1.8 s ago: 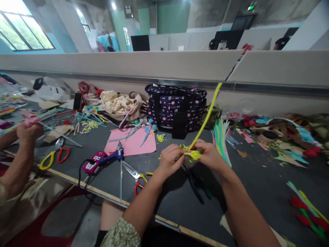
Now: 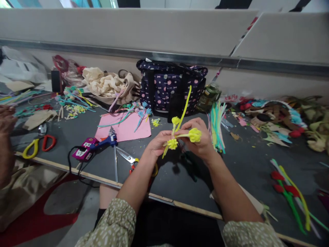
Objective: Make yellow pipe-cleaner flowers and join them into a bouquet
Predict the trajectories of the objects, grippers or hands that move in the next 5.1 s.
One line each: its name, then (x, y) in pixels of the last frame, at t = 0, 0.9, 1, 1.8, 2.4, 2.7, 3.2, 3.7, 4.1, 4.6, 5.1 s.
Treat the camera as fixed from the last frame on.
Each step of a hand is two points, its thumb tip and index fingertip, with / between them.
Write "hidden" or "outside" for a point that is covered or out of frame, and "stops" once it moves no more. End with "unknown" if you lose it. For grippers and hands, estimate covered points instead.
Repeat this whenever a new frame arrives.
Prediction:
yellow pipe-cleaner flower bunch: (176, 136) (182, 131) (184, 131) (177, 133) (174, 134) (174, 135) (179, 136) (182, 132) (182, 132) (175, 134) (174, 135)
left hand: (176, 138)/(176, 138) (181, 136)/(178, 138) (181, 137)/(180, 138) (176, 131)/(174, 131) (175, 134)/(174, 132) (177, 134)/(176, 135) (180, 136)/(176, 137) (180, 137)/(180, 138) (181, 136)/(178, 137) (173, 137)/(171, 138) (174, 138)/(174, 136)
right hand: (179, 136)/(176, 135) (183, 132)/(183, 134) (183, 133)/(183, 134) (189, 134)/(184, 135) (180, 134)/(177, 133) (181, 135)/(175, 133) (182, 134)/(179, 134) (184, 133)/(183, 135) (186, 131)/(184, 132) (193, 126)/(188, 125) (182, 135)/(176, 133)

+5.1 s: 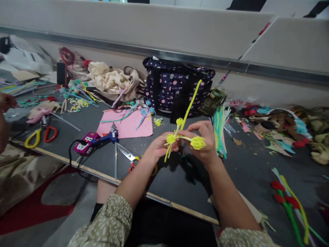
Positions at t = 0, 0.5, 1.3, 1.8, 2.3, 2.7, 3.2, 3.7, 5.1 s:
yellow pipe-cleaner flower bunch: (177, 136) (179, 136) (182, 133) (184, 133) (177, 131) (176, 130) (177, 134) (180, 137) (187, 138)
left hand: (177, 139)/(176, 137) (181, 137)/(178, 137) (182, 135)/(180, 137) (183, 135)/(181, 139) (175, 131)/(176, 130) (174, 132)/(175, 131) (177, 136)/(177, 134) (182, 136)/(180, 137) (185, 141)/(186, 141)
right hand: (185, 136)/(179, 134) (185, 134)/(180, 134) (186, 133)/(184, 134) (185, 133)/(185, 136) (203, 128)/(202, 130) (208, 133)/(206, 130) (185, 137)/(179, 136) (186, 137)/(181, 136) (187, 137)/(189, 139)

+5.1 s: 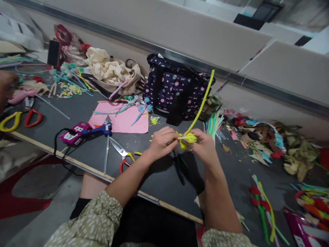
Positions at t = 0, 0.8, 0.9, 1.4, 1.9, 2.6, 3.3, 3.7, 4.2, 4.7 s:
yellow pipe-cleaner flower bunch: (183, 139) (177, 136) (176, 136) (179, 138) (182, 136) (180, 134) (184, 138) (179, 135) stops
left hand: (181, 142)/(182, 141) (174, 138)/(175, 137) (175, 138)/(175, 137) (179, 139)/(177, 139) (180, 138)/(179, 140) (179, 135)/(176, 137) (180, 139)/(180, 138) (178, 135)/(176, 136) (175, 132)/(177, 133) (178, 135)/(178, 133)
right hand: (184, 138)/(185, 140) (184, 139)/(179, 134) (183, 140)/(178, 135) (183, 138)/(180, 135) (185, 137)/(183, 135) (183, 136)/(182, 134) (187, 138)/(182, 137) (189, 135)/(185, 134) (185, 135)/(183, 137) (185, 136)/(184, 138)

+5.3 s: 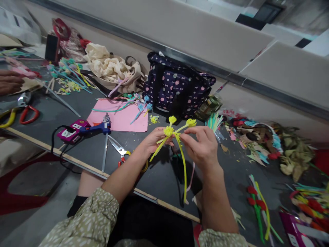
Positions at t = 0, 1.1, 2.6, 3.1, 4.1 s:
yellow pipe-cleaner flower bunch: (174, 133) (163, 121) (180, 139) (182, 143) (186, 145)
pale pink pipe cleaner: (193, 173) (193, 181) (220, 161) stops
left hand: (172, 135)/(173, 133) (165, 123)/(162, 122) (181, 141)/(178, 140) (181, 143)/(178, 143) (182, 146)/(178, 149)
right hand: (185, 137)/(180, 137) (193, 163)/(195, 168) (184, 147)/(180, 142) (187, 144)/(185, 144) (188, 144)/(186, 145)

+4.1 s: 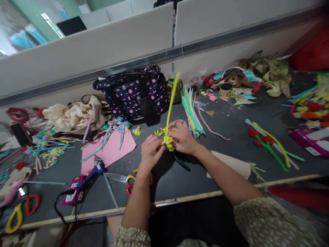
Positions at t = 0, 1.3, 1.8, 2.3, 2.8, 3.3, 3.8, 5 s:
yellow pipe-cleaner flower bunch: (168, 141) (164, 141) (165, 142) (163, 141) (166, 140) (163, 134) (157, 133) (167, 137)
left hand: (165, 143)/(164, 148) (165, 143)/(162, 143) (165, 143)/(166, 143) (162, 142)/(162, 143) (162, 145)/(165, 143) (163, 141)/(162, 140) (159, 137)/(158, 136) (171, 143)/(172, 145)
right hand: (168, 138)/(168, 140) (168, 139)/(164, 139) (168, 140)/(165, 141) (167, 140)/(165, 140) (166, 140)/(166, 142) (174, 130)/(172, 130) (164, 138)/(162, 137) (169, 133)/(171, 133)

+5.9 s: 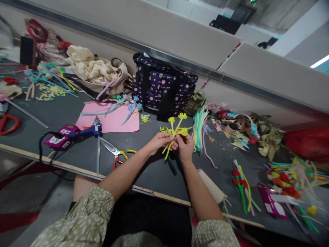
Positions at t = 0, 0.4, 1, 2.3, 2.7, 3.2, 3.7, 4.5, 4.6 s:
yellow pipe-cleaner flower bunch: (174, 134) (174, 134) (169, 133) (168, 134) (171, 136) (174, 148) (175, 144) (173, 139) (172, 138)
left hand: (176, 138)/(176, 142) (177, 139)/(176, 143) (171, 132)/(170, 132) (166, 133)/(162, 138) (167, 139)/(164, 143) (171, 151)/(168, 154) (176, 148)/(174, 149) (176, 141)/(174, 143) (175, 139)/(173, 141)
right hand: (178, 135)/(178, 133) (175, 135)/(174, 135) (168, 139)/(168, 138) (178, 138)/(177, 138) (180, 137)/(179, 137) (183, 138)/(184, 141) (181, 133)/(181, 136) (178, 137)/(178, 137) (178, 136)/(178, 137)

